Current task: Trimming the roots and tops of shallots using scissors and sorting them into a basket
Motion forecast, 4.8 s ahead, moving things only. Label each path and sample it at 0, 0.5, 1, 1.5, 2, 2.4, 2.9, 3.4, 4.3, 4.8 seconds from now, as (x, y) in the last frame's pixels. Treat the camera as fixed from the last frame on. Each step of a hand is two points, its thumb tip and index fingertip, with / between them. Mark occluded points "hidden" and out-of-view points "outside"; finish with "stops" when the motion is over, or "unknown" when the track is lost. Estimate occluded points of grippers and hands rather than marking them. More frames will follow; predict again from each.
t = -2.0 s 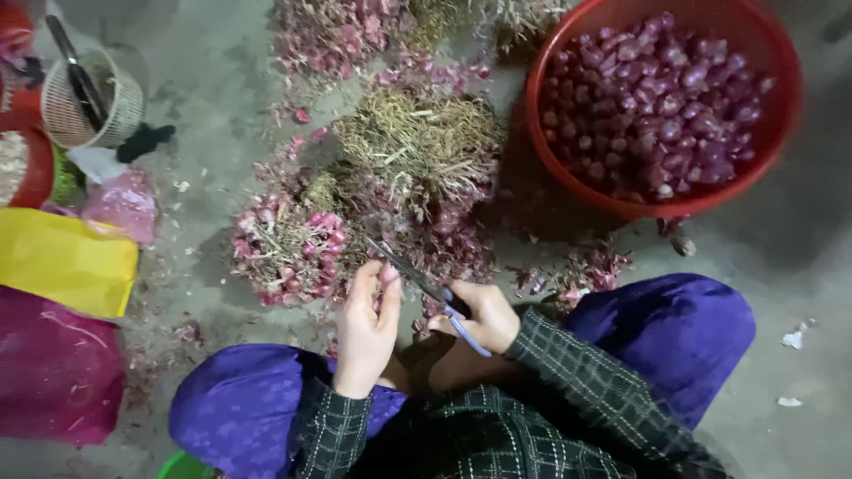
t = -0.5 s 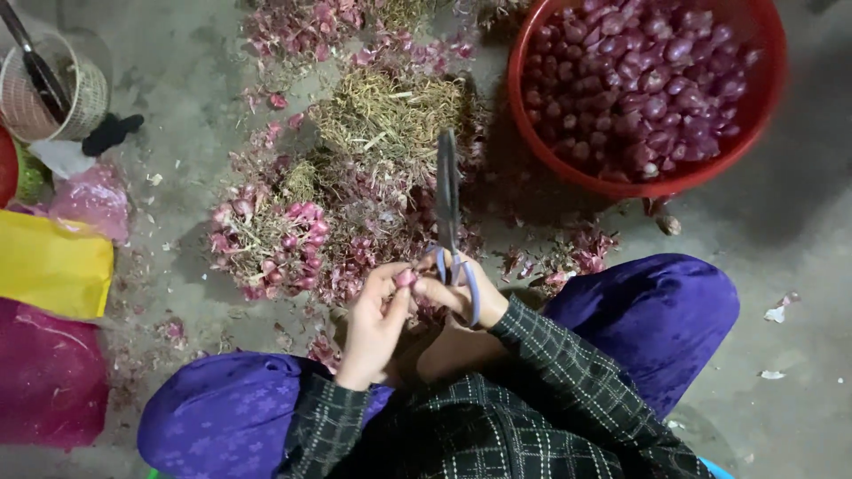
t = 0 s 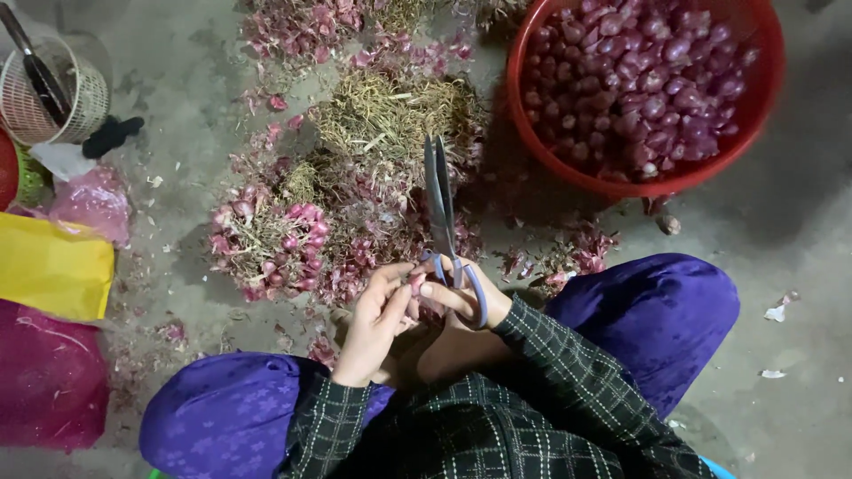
scissors with lavender handles: (445, 242) (445, 241) (446, 242) (450, 246) (447, 250) (429, 260) (417, 277) (465, 227) (450, 270) (441, 276)
small pink shallot: (415, 283) (387, 310) (390, 309) (393, 307) (392, 303) (376, 302) (353, 300) (371, 280) (401, 246) (370, 238)
small pink shallot: hidden (414, 282) (415, 282) (416, 281) (416, 283) (359, 266) (357, 266) (493, 122) hidden hidden
left hand: (404, 286)/(411, 264) (418, 295)/(409, 278) (416, 297)/(411, 280) (421, 292)/(413, 273) (420, 298)/(411, 274) (363, 281)/(363, 259) (352, 269)/(348, 273) (468, 130)/(473, 123) (396, 248)/(394, 223) (389, 244)/(384, 225)
right hand: (415, 293)/(415, 281) (419, 293)/(424, 277) (420, 293)/(430, 286) (429, 285)/(432, 283) (430, 296)/(435, 284) (433, 300)/(446, 276) (428, 314)/(444, 278) (466, 249)/(477, 246) (450, 300)/(460, 293) (455, 314)/(468, 287)

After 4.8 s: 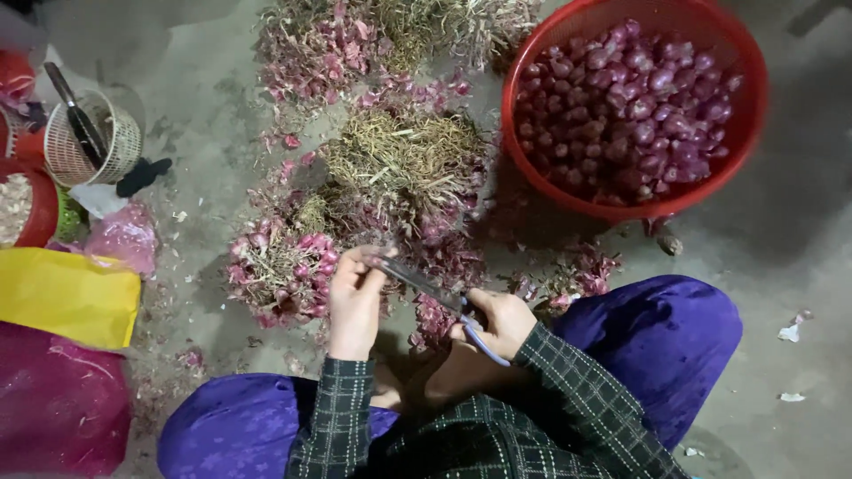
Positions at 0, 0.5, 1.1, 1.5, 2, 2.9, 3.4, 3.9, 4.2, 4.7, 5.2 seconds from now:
scissors with lavender handles: (443, 298) (449, 290) (450, 293) (505, 257) (521, 248) (430, 280) (437, 242) (441, 259) stops
small pink shallot: (374, 262) (394, 262) (395, 264) (495, 163) hidden hidden hidden hidden hidden hidden hidden
purple shallot: hidden hidden hidden hidden hidden (385, 258) (416, 276) (417, 302) (418, 307) stops
left hand: (392, 268)/(387, 249) (397, 273)/(383, 250) (401, 268)/(390, 253) (459, 190)/(456, 173) (444, 244)/(447, 229) (379, 249)/(382, 253) (412, 285)/(417, 270) (421, 313)/(414, 288) (423, 318)/(414, 297) (419, 314)/(408, 298) (429, 318)/(415, 308)
right hand: (456, 335)/(470, 309) (457, 328)/(475, 293) (455, 323)/(475, 305) (491, 285)/(503, 287) (506, 267)/(517, 280) (435, 297)/(449, 299) (422, 273)/(430, 275) (432, 302)/(429, 298) (427, 300)/(427, 305) (421, 308)/(425, 294) (427, 312)/(427, 302)

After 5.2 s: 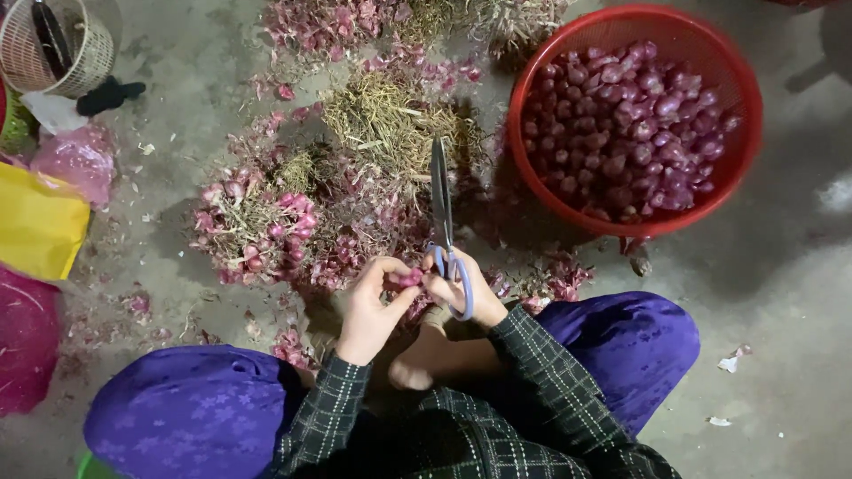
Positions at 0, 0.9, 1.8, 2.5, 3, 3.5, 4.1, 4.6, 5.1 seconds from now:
scissors with lavender handles: (443, 236) (441, 240) (434, 251) (432, 280) (445, 250) (463, 244) (616, 196) (439, 252) (435, 264)
purple shallot: (411, 278) (412, 278) (381, 257) (374, 255) (435, 276) (426, 282) (571, 189) hidden hidden
left hand: (420, 288)/(410, 275) (422, 289)/(411, 271) (391, 266)/(387, 238) (372, 260)/(372, 239) (423, 289)/(430, 274) (429, 292)/(430, 265) (385, 228)/(388, 220) (408, 229)/(400, 231) (396, 242)/(390, 246)
right hand: (420, 281)/(421, 271) (428, 283)/(426, 276) (433, 286)/(444, 272) (434, 313)/(449, 290) (427, 287)/(440, 281) (443, 273)/(450, 276) (589, 215)/(552, 217) (452, 266)/(460, 260) (442, 285)/(453, 280)

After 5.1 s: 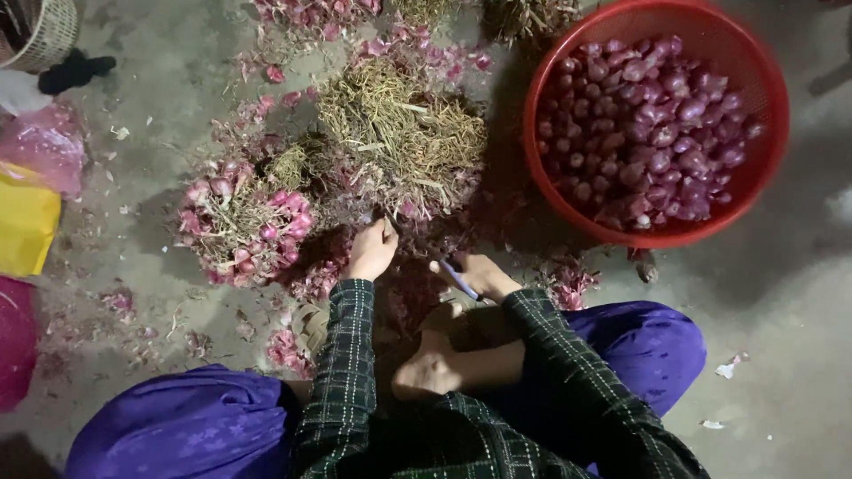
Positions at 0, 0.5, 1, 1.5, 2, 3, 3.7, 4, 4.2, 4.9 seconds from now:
scissors with lavender handles: (437, 258) (450, 243) (428, 268) (427, 271) (459, 245) (474, 239) (459, 254) (453, 254) (455, 256) (469, 243)
round pink shallot: hidden (373, 236) (376, 239) (371, 246) (428, 278) (433, 289) (429, 288) (428, 297) (431, 289) (430, 282)
left hand: (396, 234)/(389, 237) (362, 208)/(368, 217) (362, 245)/(369, 234) (362, 241)/(367, 237) (438, 297)/(434, 268) (445, 304)/(434, 262) (425, 302)/(419, 271) (444, 316)/(436, 281) (435, 297)/(419, 277) (442, 304)/(434, 263)
right hand: (445, 282)/(455, 274) (448, 267)/(465, 264) (436, 305)/(455, 266) (433, 300)/(458, 284) (433, 280)/(440, 272) (443, 274)/(450, 284) (440, 294)/(447, 280) (448, 295)/(453, 293) (445, 299)/(454, 296) (450, 291)/(452, 285)

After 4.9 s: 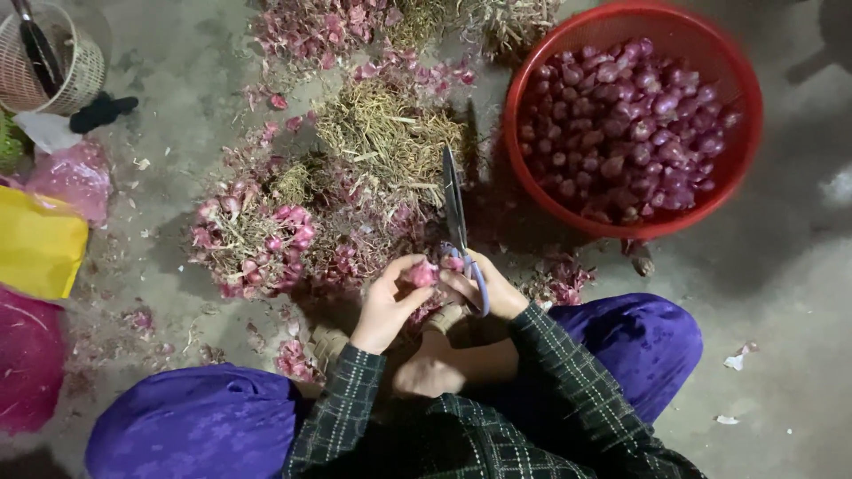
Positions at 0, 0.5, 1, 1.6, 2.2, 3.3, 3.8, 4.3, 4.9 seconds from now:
scissors with lavender handles: (458, 237) (442, 242) (437, 254) (423, 286) (425, 283) (446, 265) (450, 272) (439, 280) (429, 262)
round pink shallot: (423, 274) (419, 273) (377, 252) (368, 246) (370, 246) hidden hidden hidden hidden
pink shallot cluster: hidden hidden hidden hidden hidden hidden (374, 242) (384, 252) (388, 254)
left hand: (435, 294)/(426, 256) (426, 291)/(420, 262) (372, 253)/(371, 234) (369, 259)/(359, 243) (368, 258)/(362, 248) (424, 226)/(397, 225) (392, 245)/(379, 238) (382, 243)/(376, 246) (390, 249)/(389, 250)
right hand: (442, 282)/(445, 277) (426, 280)/(429, 267) (436, 294)/(450, 274) (428, 313)/(443, 298) (430, 318)/(448, 294) (456, 278)/(467, 278) (451, 294)/(459, 291) (441, 298)/(444, 298) (432, 287)/(446, 283)

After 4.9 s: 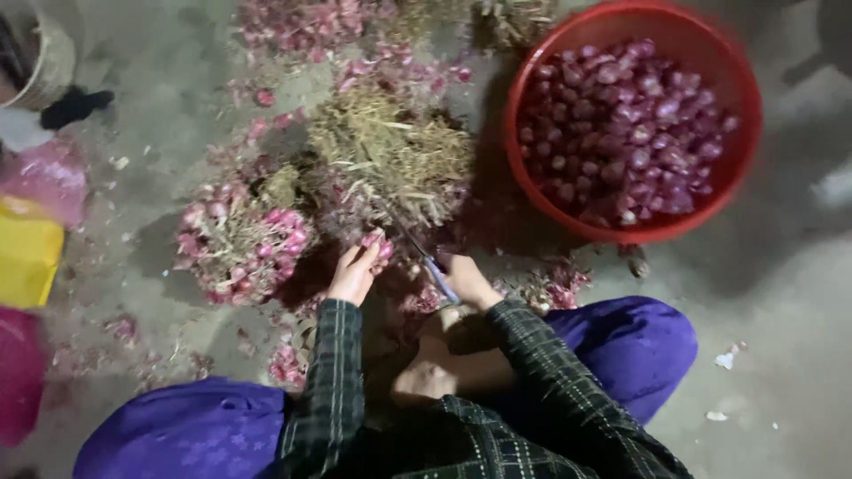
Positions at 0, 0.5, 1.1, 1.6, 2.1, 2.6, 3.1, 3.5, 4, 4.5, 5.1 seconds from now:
scissors with lavender handles: (422, 254) (401, 266) (441, 261) (422, 287) (468, 245) (423, 274) (471, 244) (455, 238) (451, 265) (410, 281) (470, 245)
pink shallot cluster: (379, 247) (405, 252) (407, 269) (411, 261) (415, 264) (418, 268) (421, 273) (412, 271) (364, 248) (356, 252) (475, 177)
left hand: (381, 242)/(381, 244) (403, 271)/(398, 256) (387, 278)/(394, 275) (400, 277)/(395, 274) (406, 276)/(406, 267) (420, 293)/(404, 290) (406, 284)/(399, 286) (411, 290)/(404, 250) (385, 262)/(363, 253) (382, 266)/(349, 259) (425, 216)/(415, 196)
right hand: (425, 280)/(439, 275) (419, 293)/(419, 257) (414, 291)/(424, 269) (424, 284)/(434, 270) (423, 274)/(434, 259) (433, 300)/(431, 267) (427, 275)/(430, 264) (426, 274)/(428, 269) (431, 290)/(442, 273) (413, 316)/(428, 292) (464, 268)/(474, 274)

